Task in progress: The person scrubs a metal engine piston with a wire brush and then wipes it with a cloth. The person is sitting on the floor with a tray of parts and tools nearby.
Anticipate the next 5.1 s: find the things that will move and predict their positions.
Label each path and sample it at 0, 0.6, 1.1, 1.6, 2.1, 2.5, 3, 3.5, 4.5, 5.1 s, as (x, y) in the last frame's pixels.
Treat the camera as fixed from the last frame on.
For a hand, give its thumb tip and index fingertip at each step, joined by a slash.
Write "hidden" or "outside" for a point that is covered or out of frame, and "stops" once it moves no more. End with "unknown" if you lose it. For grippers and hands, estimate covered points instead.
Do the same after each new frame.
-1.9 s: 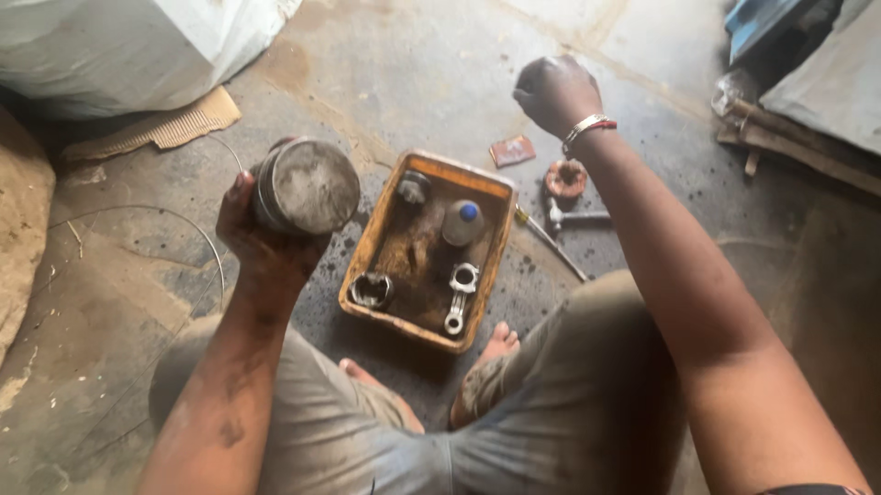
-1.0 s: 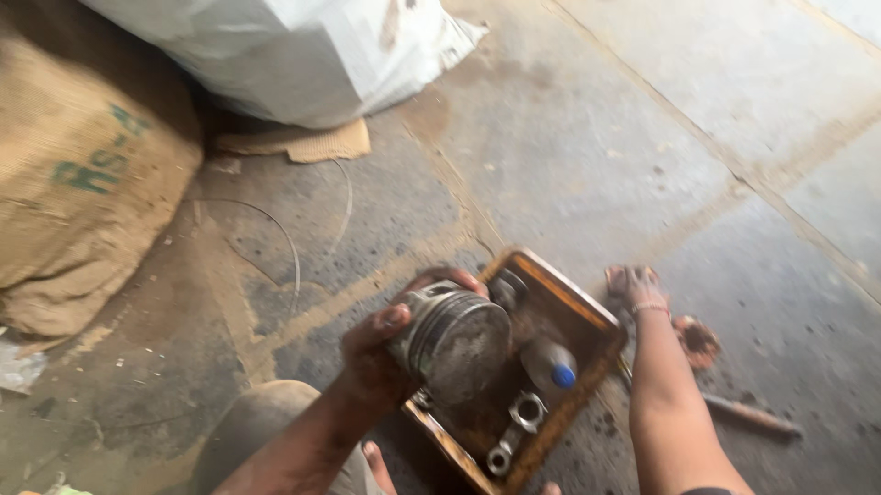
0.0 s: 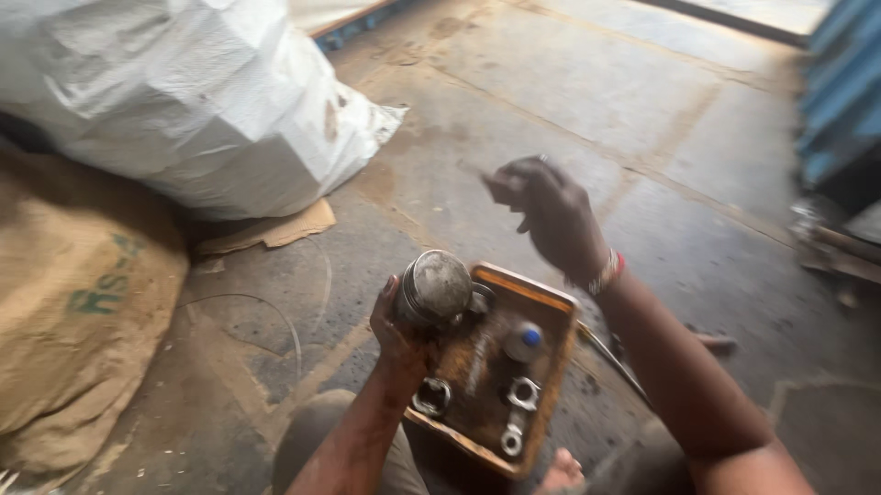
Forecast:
large metal engine piston: (432, 290) (429, 316) (431, 307) (444, 309) (440, 333) (442, 322) (434, 315) (440, 311) (461, 313) (446, 297)
folded reddish-brown sandpaper: (507, 187) (446, 321) (461, 293) (480, 291) (474, 309) (486, 287) (471, 304) (469, 303) (506, 261) (483, 285)
left hand: (385, 276)/(432, 263) (458, 341)/(385, 306) (393, 284)/(449, 277) (405, 285)/(457, 282) (424, 287)/(456, 299) (418, 283)/(457, 297) (410, 275)/(446, 278) (412, 293)/(439, 277) (465, 321)/(448, 287) (454, 319)/(433, 273)
right hand: (514, 185)/(507, 174) (494, 299)/(473, 281) (479, 322)/(457, 287) (493, 324)/(474, 285) (504, 335)/(466, 306) (496, 340)/(479, 299) (473, 345)/(463, 306) (497, 320)/(468, 277) (530, 284)/(486, 258) (492, 325)/(487, 288)

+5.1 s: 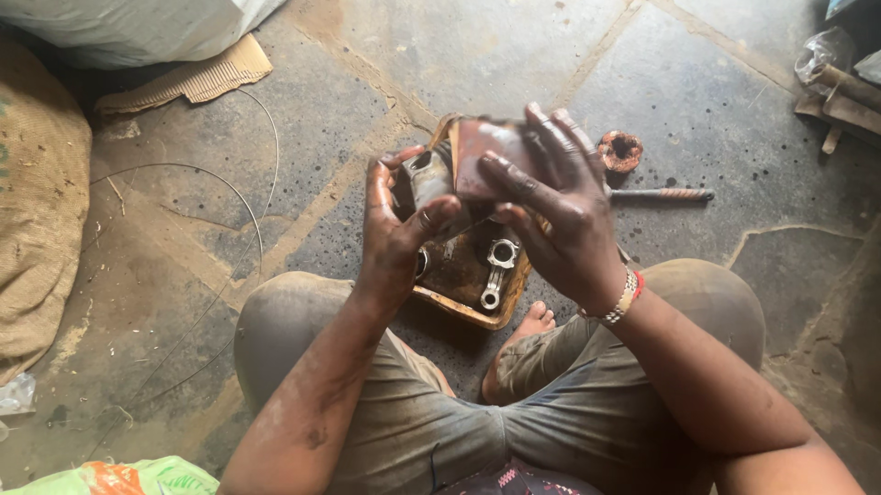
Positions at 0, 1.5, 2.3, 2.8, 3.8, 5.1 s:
large metal engine piston: (434, 182) (455, 200) (451, 207) stops
folded reddish-brown sandpaper: (489, 157) (551, 285) (545, 291) (542, 267) (526, 282) (524, 276)
left hand: (448, 207)/(412, 153) (450, 212)/(434, 168) (462, 224)/(452, 183) (464, 221)/(461, 184) (463, 224)/(452, 185) (460, 221)/(428, 181)
right hand: (492, 210)/(485, 165) (516, 245)/(523, 241) (512, 234)/(514, 232) (519, 228)/(525, 217) (505, 240)/(518, 222) (512, 226)/(517, 219)

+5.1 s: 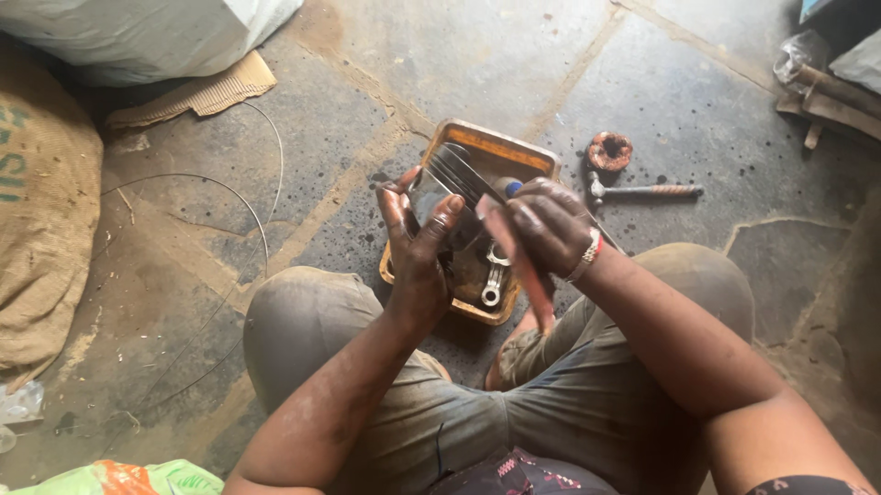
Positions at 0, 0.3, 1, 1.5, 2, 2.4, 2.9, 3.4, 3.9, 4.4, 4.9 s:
folded reddish-brown sandpaper: (518, 260) (531, 255) (498, 263) (510, 261) (514, 257) (506, 271) (525, 243) (532, 240) (538, 252) (539, 245) (542, 132)
left hand: (455, 206)/(424, 171) (454, 205)/(423, 171) (454, 203)/(426, 168) (455, 210)/(423, 171) (457, 213)/(420, 166) (458, 221)/(419, 168) (464, 215)/(420, 166) (466, 216)/(420, 165) (477, 222)/(416, 165) (482, 223)/(409, 161) (494, 227)/(432, 168)
right hand: (505, 213)/(509, 205) (507, 207)/(517, 195) (501, 216)/(501, 213) (499, 217)/(504, 204) (500, 199)/(499, 190) (496, 221)/(497, 217) (499, 204)/(488, 190) (500, 198)/(508, 196) (502, 198)/(499, 186) (508, 189)/(499, 183) (519, 146)/(549, 158)

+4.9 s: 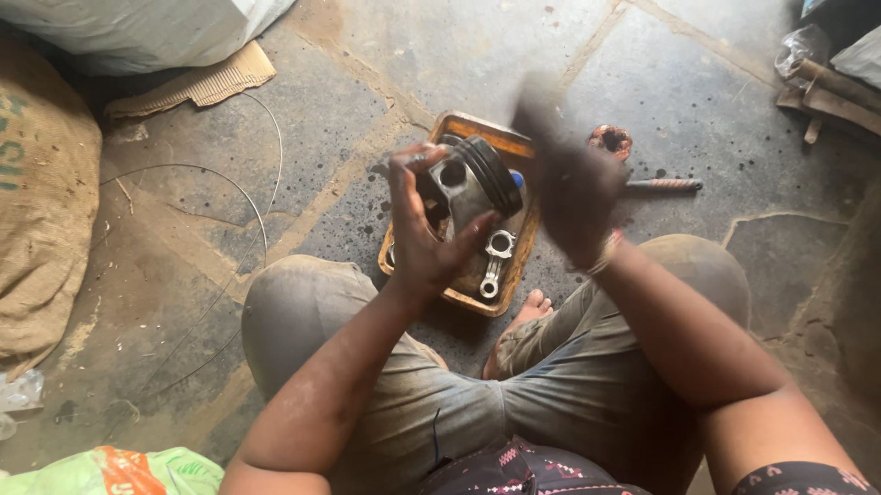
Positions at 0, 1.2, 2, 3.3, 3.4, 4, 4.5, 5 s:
large metal engine piston: (468, 187) (452, 216) (468, 168) (436, 144) (404, 135) (431, 153) (434, 154) (418, 146)
folded reddish-brown sandpaper: (545, 121) (597, 139) (583, 123) (523, 202) (532, 155) (552, 175) (549, 182) (508, 161)
left hand: (497, 213)/(436, 153) (391, 210)/(459, 161) (453, 175)/(452, 146) (396, 137)/(434, 122) (367, 130)/(413, 113) (375, 139)/(462, 141) (379, 138)/(461, 140) (376, 124)/(448, 130)
right hand: (522, 135)/(552, 147) (542, 179)/(544, 160) (545, 140)/(519, 127) (506, 167)/(516, 170) (512, 151)/(528, 158) (510, 177)/(496, 157) (510, 172)/(509, 164) (528, 173)/(530, 168)

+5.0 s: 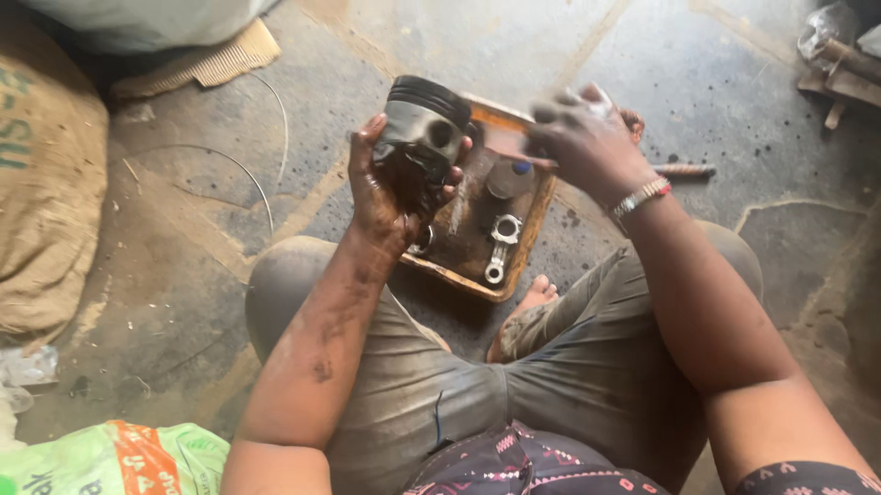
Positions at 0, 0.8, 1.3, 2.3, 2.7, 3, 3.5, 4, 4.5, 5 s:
large metal engine piston: (421, 129) (492, 178) (491, 152) (451, 137) (448, 138) (400, 112) (504, 176) (487, 155) (444, 136) (418, 121)
folded reddish-brown sandpaper: (515, 144) (569, 139) (590, 113) (556, 155) (532, 174) (500, 165) (602, 133) (628, 120) (567, 165) (506, 169)
left hand: (378, 107)/(452, 112) (438, 144)/(514, 161) (490, 185)/(474, 115) (473, 175)/(429, 109) (472, 173)/(411, 105) (393, 128)/(372, 100) (482, 168)/(511, 155) (502, 195)/(469, 123) (475, 174)/(426, 95) (417, 129)/(422, 108)
right hand: (536, 156)/(538, 151) (519, 174)/(524, 141) (555, 159)/(551, 126) (528, 164)/(525, 140) (516, 158)/(515, 146) (510, 163)/(524, 180) (553, 132)/(536, 104) (570, 130)/(580, 109) (505, 163)/(503, 130) (518, 181)/(519, 174)

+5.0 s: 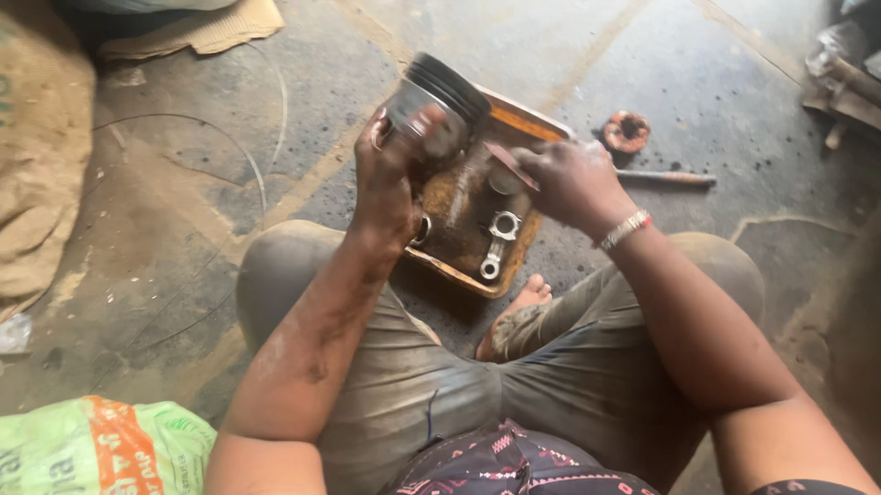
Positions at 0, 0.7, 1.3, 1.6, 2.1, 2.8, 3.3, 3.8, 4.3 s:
large metal engine piston: (434, 110) (484, 150) (492, 152) (488, 144) (451, 137) (441, 134) (468, 130) (440, 119) (461, 135)
folded reddish-brown sandpaper: (515, 165) (565, 144) (618, 202) (596, 198) (621, 204) (588, 179) (531, 242) (617, 181) (607, 162)
left hand: (434, 119)/(437, 97) (432, 121)/(504, 124) (447, 145)/(507, 142) (437, 134)/(495, 122) (398, 125)/(478, 115) (379, 111)/(468, 107) (429, 128)/(466, 122) (457, 155)/(412, 82) (461, 159)/(452, 101)
right hand: (527, 178)/(528, 170) (514, 174)/(535, 96) (550, 184)/(565, 160) (525, 153)/(541, 151) (532, 168)/(545, 160) (523, 157)/(531, 149) (517, 173)/(515, 162) (534, 170)/(537, 161) (520, 173)/(522, 154)

